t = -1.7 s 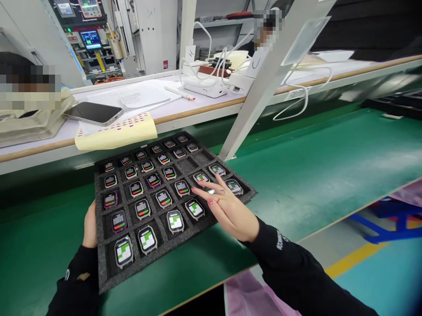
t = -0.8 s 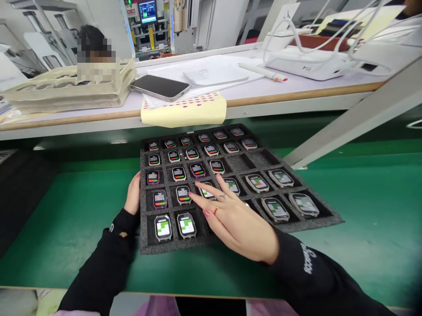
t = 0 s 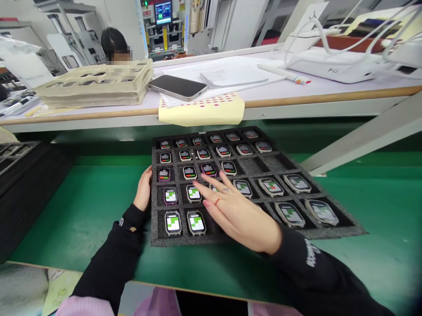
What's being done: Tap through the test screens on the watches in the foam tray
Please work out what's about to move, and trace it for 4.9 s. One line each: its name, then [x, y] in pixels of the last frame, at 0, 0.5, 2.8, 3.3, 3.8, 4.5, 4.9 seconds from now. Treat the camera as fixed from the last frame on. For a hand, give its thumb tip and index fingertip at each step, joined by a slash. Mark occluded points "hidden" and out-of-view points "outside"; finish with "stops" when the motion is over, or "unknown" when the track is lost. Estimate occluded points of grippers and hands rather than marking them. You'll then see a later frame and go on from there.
black foam tray of smartwatches: [226, 178] [221, 179] [228, 180] [240, 213] [242, 227] stops
left hand: [154, 169]/[158, 165] [160, 175]/[153, 164] [160, 171]/[159, 163] [161, 202]/[156, 187] [159, 207]/[150, 193] [164, 199]/[172, 187] [164, 198]/[170, 186]
right hand: [206, 200]/[192, 187] [219, 179]/[204, 157] [303, 174]/[289, 161] unknown

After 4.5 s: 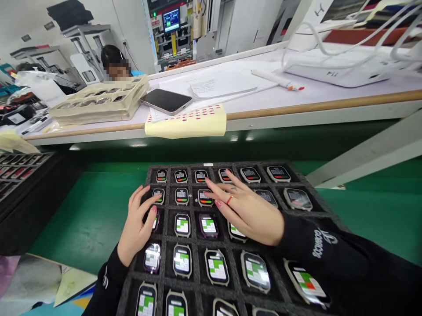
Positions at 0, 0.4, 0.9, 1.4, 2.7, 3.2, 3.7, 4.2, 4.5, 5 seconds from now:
black foam tray of smartwatches: [228, 241] [227, 243] [228, 242] [228, 240] [223, 237] [221, 234] [223, 235] [224, 236] stops
left hand: [152, 208]/[160, 196] [153, 207]/[160, 196] [147, 200]/[147, 184] [144, 201]/[143, 184] [142, 199]/[144, 185] [143, 197]/[144, 185] [143, 197]/[144, 185] [143, 197]/[144, 185] [144, 198]/[145, 185] [148, 194]/[150, 181]
right hand: [217, 200]/[201, 178] [198, 216]/[182, 190] [229, 211]/[212, 186] [229, 214]/[214, 186] [269, 213]/[266, 180] [326, 213]/[326, 182] [330, 193]/[298, 172] [292, 177]/[265, 166] [264, 178]/[243, 170] [216, 186]/[201, 175]

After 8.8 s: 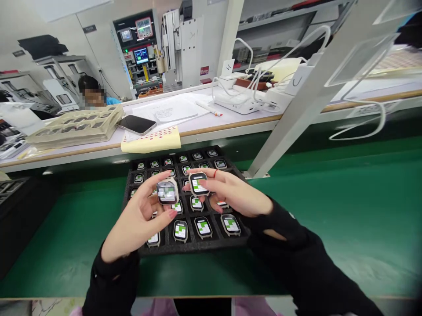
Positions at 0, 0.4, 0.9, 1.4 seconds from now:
silver smartwatch body: [167, 191] [172, 180] [172, 182] [168, 181]
silver smartwatch body: [199, 183] [192, 180] [194, 177] [191, 177]
left hand: [175, 204]/[168, 172] [170, 181]/[176, 167] stops
right hand: [192, 180]/[186, 174] [185, 167]/[179, 170] [184, 171]/[182, 168] [182, 174]/[178, 166]

